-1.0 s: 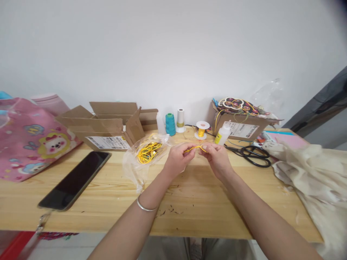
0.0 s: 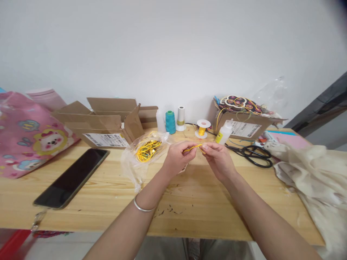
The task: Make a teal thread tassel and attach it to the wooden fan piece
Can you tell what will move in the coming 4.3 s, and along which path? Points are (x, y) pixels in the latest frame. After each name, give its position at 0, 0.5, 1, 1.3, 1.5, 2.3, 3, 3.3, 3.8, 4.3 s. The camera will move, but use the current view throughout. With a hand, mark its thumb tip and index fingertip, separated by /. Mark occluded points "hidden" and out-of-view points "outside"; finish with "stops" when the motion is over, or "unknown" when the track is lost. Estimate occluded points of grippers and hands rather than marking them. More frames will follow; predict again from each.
wooden fan piece: (183, 169) (180, 169) (176, 169) (174, 169) (172, 172) (170, 173) (177, 172) stops
yellow hanging cord: (196, 147) (196, 146) (198, 147) (192, 153) (189, 156) (188, 156) (187, 155) stops
left hand: (195, 149)/(197, 147) (193, 149)/(195, 147) (193, 150)/(198, 147) (188, 155)/(194, 153) (183, 157)/(189, 156) (182, 157)/(188, 156) (185, 157)/(189, 158) stops
right hand: (202, 147)/(201, 148) (203, 147)/(203, 149) (200, 149)/(197, 150) (197, 154)/(195, 155) (195, 157)/(192, 157) (192, 156)/(190, 160) (190, 154)/(189, 156) stops

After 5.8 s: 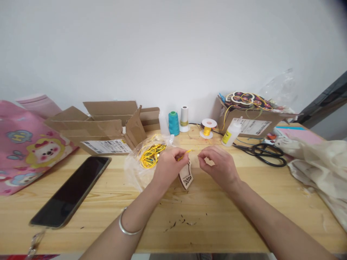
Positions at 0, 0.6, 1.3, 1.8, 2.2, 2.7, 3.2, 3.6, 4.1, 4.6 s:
wooden fan piece: (186, 175) (189, 177) (179, 183) hidden hidden hidden hidden (179, 182) (182, 182) (183, 182)
yellow hanging cord: (187, 152) (196, 153) (198, 157) (196, 159) (196, 160) (197, 159) (197, 159) (195, 161) (199, 161) (200, 158)
left hand: (189, 156)/(190, 158) (194, 157)/(197, 156) (197, 159)/(199, 159) (194, 161)/(195, 161) (194, 161)/(195, 163) (194, 162)/(195, 161) (194, 162)/(197, 157) (195, 164)/(197, 162) stops
right hand: (201, 156)/(200, 160) (203, 153)/(198, 152) (203, 153)/(202, 159) (199, 159)/(198, 162) (204, 158)/(199, 162) (201, 158)/(199, 160) (202, 162)/(198, 159) (199, 161)/(197, 163) (208, 158)/(211, 163) (207, 154)/(207, 163)

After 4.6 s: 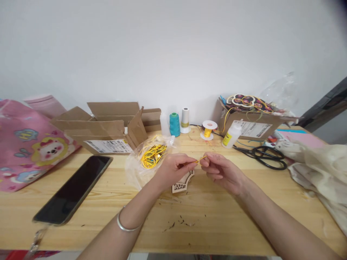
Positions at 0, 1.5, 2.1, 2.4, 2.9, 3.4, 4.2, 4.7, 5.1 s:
wooden fan piece: (182, 183) (192, 187) (192, 185) (191, 184) (192, 183) (193, 184) (194, 181) (194, 183) (192, 177)
yellow hanging cord: (200, 160) (198, 161) (197, 160) (196, 159) (196, 159) (196, 160) (194, 159) (195, 158) (187, 159)
left hand: (195, 164)/(198, 164) (196, 160)/(196, 170) (196, 162)/(196, 171) (195, 160)/(198, 170) (193, 162)/(196, 163) (191, 162)/(194, 165) (190, 153)/(192, 153) (194, 159)/(196, 161) (189, 152)/(190, 154)
right hand: (206, 156)/(206, 164) (201, 160)/(205, 163) (199, 157)/(201, 161) (197, 160)/(194, 160) (197, 159)/(195, 161) (195, 160)/(195, 163) (198, 156)/(196, 157) (198, 156)/(195, 156) (214, 144)/(210, 141)

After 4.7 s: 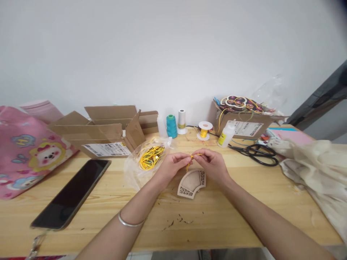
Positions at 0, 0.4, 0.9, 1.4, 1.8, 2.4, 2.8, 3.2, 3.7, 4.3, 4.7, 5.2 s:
wooden fan piece: (191, 182) (188, 177) (184, 180) (186, 179) (182, 182) (176, 185) (176, 186) (177, 186) (179, 185) (184, 179) (189, 182) (202, 178)
yellow hanging cord: (191, 157) (184, 159) (185, 158) (193, 163) (185, 163) (185, 163) (186, 163) (185, 165) (184, 165) (190, 158) (197, 151) (206, 149)
black scissors: (255, 152) (255, 152) (251, 150) (235, 190) (213, 188) (216, 188) (219, 190) (219, 189) (228, 188) (256, 174) (267, 179) (267, 179)
left hand: (190, 159)/(193, 161) (185, 152)/(186, 155) (190, 157)/(190, 159) (194, 164)/(194, 164) (190, 163)/(193, 164) (189, 164)/(192, 164) (189, 166)/(192, 167) (189, 165)/(192, 167) (190, 166)/(191, 166) (191, 158)/(192, 162) (197, 159)/(197, 152) (209, 153)/(209, 153)
right hand: (194, 156)/(192, 156) (209, 144)/(205, 141) (265, 153)/(256, 145) (225, 194)/(221, 177) (207, 189)/(207, 172) (213, 187)/(210, 174) (214, 189)/(211, 178) (215, 188)/(211, 178) (221, 184)/(218, 174) (244, 173)/(237, 163) (199, 148)/(197, 152) (209, 145)/(208, 151)

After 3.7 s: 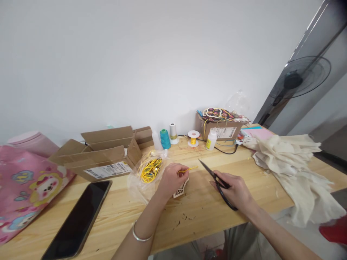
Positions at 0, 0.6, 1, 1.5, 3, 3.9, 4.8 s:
wooden fan piece: (181, 189) (185, 183) (189, 184) (198, 179) (197, 178) (200, 178) (196, 175)
yellow hanging cord: (182, 172) (186, 165) (191, 158) (198, 155) (191, 161) (186, 158) (187, 157)
black scissors: (219, 183) (238, 169) (245, 171) stops
left hand: (187, 171)/(188, 172) (188, 164)/(189, 168) (192, 165)/(191, 159) (200, 158)/(201, 158) (193, 157)/(194, 158) (187, 156)/(181, 149) (188, 157)/(181, 149)
right hand: (213, 181)/(210, 174) (229, 169)/(223, 162) (192, 155)/(191, 159) (200, 152)/(199, 157) (196, 156)/(192, 161) (195, 166)/(193, 170) (191, 167)/(192, 167)

